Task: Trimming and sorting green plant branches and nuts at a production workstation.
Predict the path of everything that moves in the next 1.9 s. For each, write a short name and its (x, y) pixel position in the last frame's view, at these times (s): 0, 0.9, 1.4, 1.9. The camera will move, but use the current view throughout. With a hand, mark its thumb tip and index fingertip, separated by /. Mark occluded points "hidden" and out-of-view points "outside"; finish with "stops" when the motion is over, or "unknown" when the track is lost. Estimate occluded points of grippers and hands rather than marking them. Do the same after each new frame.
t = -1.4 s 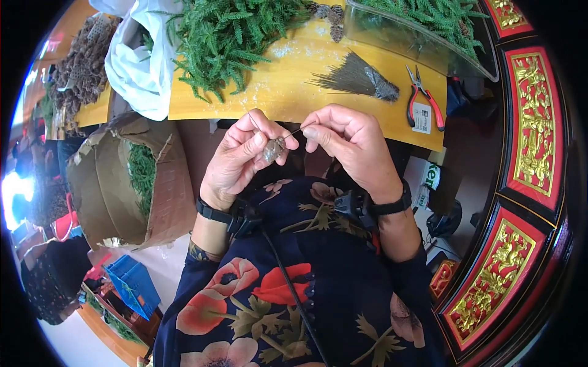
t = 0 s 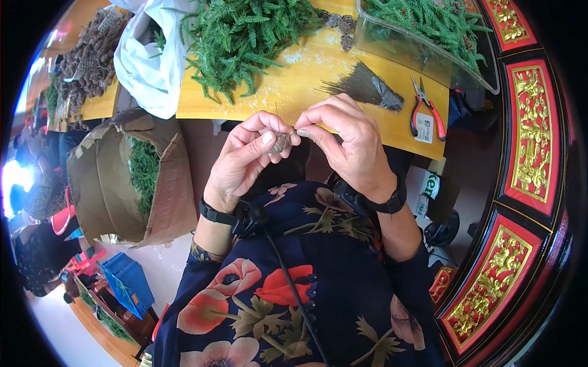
small brown pine cone: (279, 143) (280, 149) (279, 140) (270, 132)
thin dark wire: (292, 133) (287, 131) (290, 127) (288, 120)
left hand: (272, 132)/(282, 129) (276, 135)/(283, 134) (275, 130)/(281, 130) (267, 125)/(269, 115)
right hand: (307, 128)/(308, 123) (299, 130)/(299, 129) (293, 118)/(290, 123) (296, 121)/(287, 118)

